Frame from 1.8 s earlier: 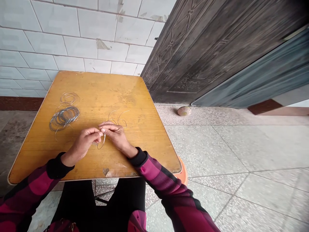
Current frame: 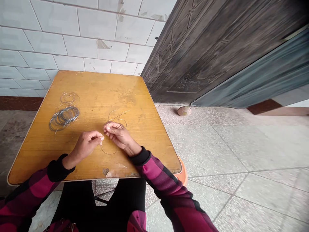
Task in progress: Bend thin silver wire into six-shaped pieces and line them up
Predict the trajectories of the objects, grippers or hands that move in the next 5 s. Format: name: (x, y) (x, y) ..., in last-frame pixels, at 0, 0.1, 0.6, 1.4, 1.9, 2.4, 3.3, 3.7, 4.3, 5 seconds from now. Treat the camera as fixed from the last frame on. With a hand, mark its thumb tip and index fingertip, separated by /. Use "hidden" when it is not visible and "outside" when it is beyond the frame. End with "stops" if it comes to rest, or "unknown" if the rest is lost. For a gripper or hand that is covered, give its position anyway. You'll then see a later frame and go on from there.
thin silver wire piece: (103, 143) (103, 142) (92, 123) (96, 122) (95, 123) (96, 123) (93, 122) stops
left hand: (103, 137)/(102, 143) (103, 138)/(102, 144) (94, 126)/(93, 131) (94, 125)/(94, 128) (96, 128)/(96, 133) (94, 131)/(95, 135) (93, 128)/(94, 131) (95, 127)/(97, 130) (94, 126)/(93, 125) (95, 127)/(94, 126)
right hand: (107, 128)/(107, 127) (111, 123)/(111, 123) (128, 109)/(127, 112) (105, 127)/(101, 123) (105, 131)/(96, 125) (106, 132)/(96, 127) (101, 129)/(99, 126) (103, 126)/(103, 128) (102, 126)/(103, 128) (101, 123)/(102, 125)

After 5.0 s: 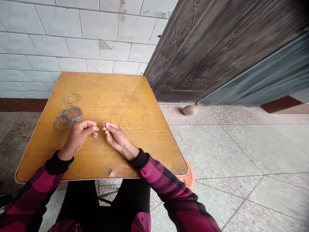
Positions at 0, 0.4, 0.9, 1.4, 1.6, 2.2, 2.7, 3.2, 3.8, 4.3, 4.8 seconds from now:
thin silver wire piece: (96, 121) (94, 120) (93, 121) (92, 122) (93, 122) (92, 118) (106, 120) (104, 118) stops
thin silver wire piece: (62, 137) (62, 137) (62, 137) (62, 137) (62, 137) (62, 137) (62, 137) (62, 137) (71, 136) (72, 143) (96, 130)
left hand: (98, 127)/(96, 126) (96, 126)/(96, 127) (97, 125)/(97, 129) (96, 124)/(95, 129) (97, 125)/(96, 129) (97, 122)/(95, 124) (105, 118)/(101, 120) (92, 118)/(91, 119) (75, 139)/(74, 143) (74, 147)/(77, 150) (96, 134)/(97, 132)
right hand: (103, 123)/(105, 125) (103, 123)/(104, 125) (103, 124)/(104, 126) (102, 127)/(100, 128) (102, 126)/(101, 126) (105, 125)/(105, 122) (138, 111)/(140, 107) (138, 112)/(139, 109) (115, 125)/(116, 124) (101, 136)/(100, 134) (105, 131)/(105, 132)

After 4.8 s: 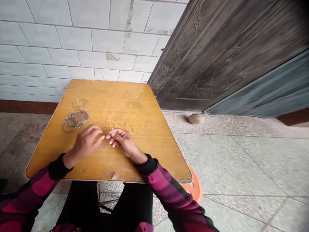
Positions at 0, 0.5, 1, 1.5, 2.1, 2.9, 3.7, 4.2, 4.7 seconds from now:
thin silver wire piece: (104, 131) (106, 125) (110, 144) (113, 146) (110, 140) (110, 146) (118, 136) (96, 127) (94, 117)
left hand: (102, 136)/(102, 135) (103, 132)/(100, 131) (110, 140)/(108, 143) (112, 145)/(110, 149) (110, 143)/(107, 147) (112, 145)/(107, 150) (112, 149)/(106, 153) (99, 130)/(98, 132) (100, 131)/(100, 133)
right hand: (110, 134)/(110, 135) (113, 136)/(111, 135) (106, 137)/(105, 135) (121, 126)/(120, 126) (137, 114)/(139, 115) (112, 134)/(111, 134) (130, 117)/(133, 117) (109, 134)/(109, 131) (111, 132)/(110, 130)

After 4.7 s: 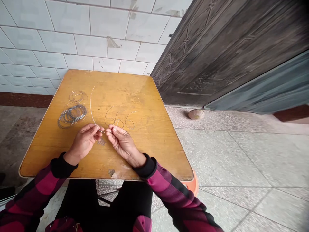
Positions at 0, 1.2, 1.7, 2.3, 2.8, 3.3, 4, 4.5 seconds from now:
thin silver wire piece: (92, 113) (99, 125) (100, 125) (99, 126) (101, 127) (98, 123) (99, 123) (99, 120)
left hand: (99, 128)/(99, 129) (99, 129)/(102, 136) (101, 131)/(101, 136) (100, 133)/(102, 139) (102, 134)/(103, 140) (99, 130)/(99, 135) (100, 130)/(101, 135) (99, 127)/(101, 130)
right hand: (111, 129)/(110, 127) (112, 133)/(102, 126) (109, 131)/(106, 131) (110, 133)/(104, 131) (110, 132)/(105, 131) (108, 129)/(106, 130) (108, 128)/(108, 128) (110, 125)/(109, 127)

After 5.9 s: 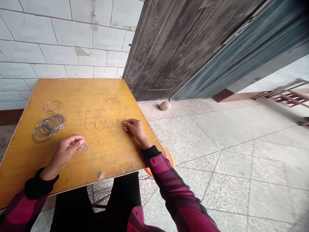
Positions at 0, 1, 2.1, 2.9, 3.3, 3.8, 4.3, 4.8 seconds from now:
thin silver wire piece: (52, 106) (52, 106) (55, 123) (71, 127) (85, 139) (93, 136) (92, 141) (91, 145)
thin silver wire loop: (55, 106) (55, 106) (58, 112) (60, 110) stops
left hand: (84, 141)/(84, 141) (48, 126)/(46, 130) (47, 130)/(46, 129) (66, 131)/(65, 134) (83, 134)/(83, 137) (92, 140)/(91, 143) (92, 140)/(90, 142) (93, 143)/(91, 147)
right hand: (123, 123)/(125, 123) (125, 123)/(125, 122) (67, 120)/(57, 120) (85, 135)/(81, 134) (88, 137)/(85, 131) (93, 129)/(92, 127) (93, 130)/(94, 128) (104, 120)/(106, 120)

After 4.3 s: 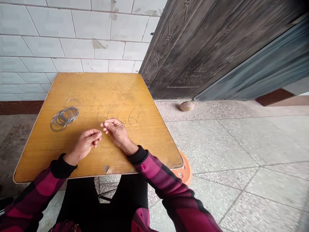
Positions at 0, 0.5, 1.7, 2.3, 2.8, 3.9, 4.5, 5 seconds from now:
thin silver wire piece: (103, 135) (102, 139) (101, 141) (105, 139) (106, 137) (82, 114) (95, 121) (89, 117)
left hand: (103, 134)/(101, 136) (104, 137)/(102, 141) (103, 137)/(102, 140) (105, 141)/(103, 145) (105, 141)/(102, 146) (85, 124)/(85, 125) (90, 130)/(91, 133) (88, 127)/(88, 130)
right hand: (104, 124)/(105, 123) (116, 115)/(118, 115) (100, 130)/(102, 129) (118, 113)/(120, 113) (127, 107)/(130, 107) (101, 136)/(100, 137) (99, 130)/(96, 133) (99, 132)/(98, 130)

